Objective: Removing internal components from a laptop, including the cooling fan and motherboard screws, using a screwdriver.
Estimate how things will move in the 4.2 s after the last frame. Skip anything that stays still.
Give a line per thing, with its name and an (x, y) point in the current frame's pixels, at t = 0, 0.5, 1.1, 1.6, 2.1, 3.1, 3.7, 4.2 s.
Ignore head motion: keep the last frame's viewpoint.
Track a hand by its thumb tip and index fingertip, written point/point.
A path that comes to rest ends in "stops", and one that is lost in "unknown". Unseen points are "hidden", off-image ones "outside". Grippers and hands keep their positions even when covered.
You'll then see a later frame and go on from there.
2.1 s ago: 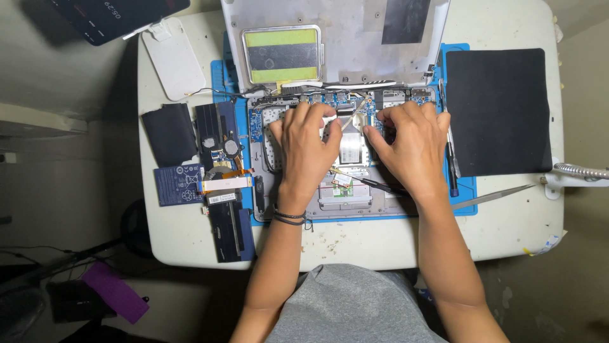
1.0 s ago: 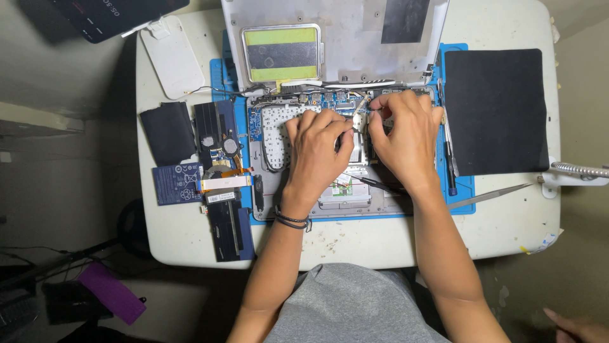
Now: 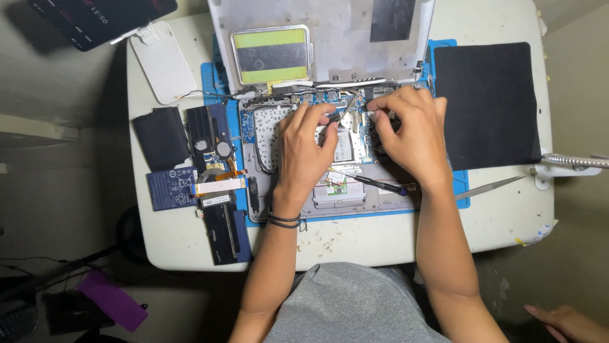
left hand: (331, 125)/(334, 111) (357, 143)/(358, 125) (365, 186)/(360, 180) (365, 175)/(363, 172) stops
right hand: (378, 114)/(371, 112) (405, 121)/(394, 121) (434, 112)/(420, 113) (439, 125)/(427, 120) (433, 121)/(426, 116) stops

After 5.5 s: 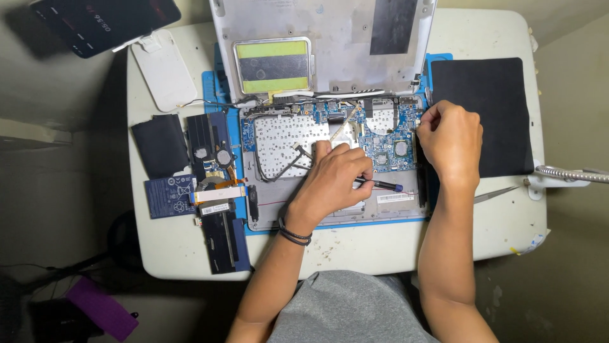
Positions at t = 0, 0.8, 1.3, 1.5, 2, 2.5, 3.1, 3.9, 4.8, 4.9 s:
flat metal pry tool: (428, 96) (428, 96) (445, 96) stops

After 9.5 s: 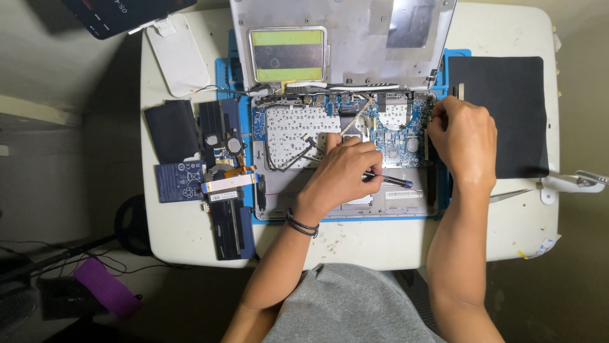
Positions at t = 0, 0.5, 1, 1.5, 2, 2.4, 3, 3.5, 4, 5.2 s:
right hand: (445, 123)/(439, 119) (443, 123)/(438, 113) (442, 125)/(432, 108) (443, 125)/(434, 112) stops

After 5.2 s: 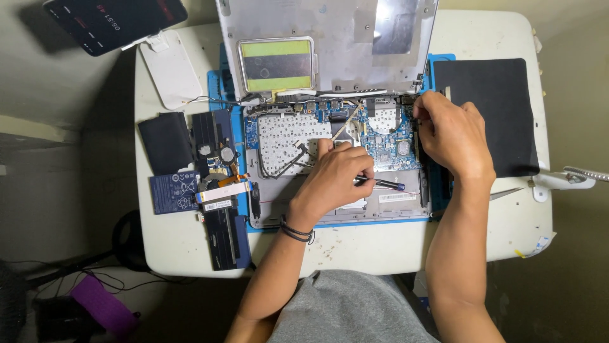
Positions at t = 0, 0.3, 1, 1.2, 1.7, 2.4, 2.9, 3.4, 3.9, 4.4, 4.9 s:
black precision screwdriver with blue cap: (376, 182) (375, 182) (375, 180) (375, 184) (374, 181) (375, 181) (376, 182) (375, 182) (378, 178) (383, 172) (385, 170)
left hand: (371, 177)/(361, 182) (370, 176)/(361, 183) (370, 176)/(359, 182) (370, 176)/(360, 183) (371, 177)/(361, 182) (371, 177)/(362, 183) (370, 182)/(363, 182) (370, 181)/(364, 182) (373, 177)/(369, 179) (377, 172)/(377, 171) (377, 171)/(381, 171)

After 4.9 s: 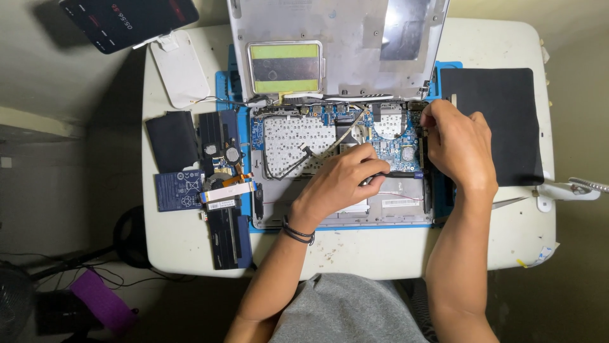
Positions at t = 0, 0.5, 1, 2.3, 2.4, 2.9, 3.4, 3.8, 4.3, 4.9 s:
black precision screwdriver with blue cap: (390, 174) (393, 176) (388, 173) (377, 166) stops
left hand: (382, 176)/(386, 175) (385, 176)/(389, 176) (380, 174)/(381, 173) (373, 168)/(373, 165) (373, 168)/(372, 166) (370, 168)/(369, 167) stops

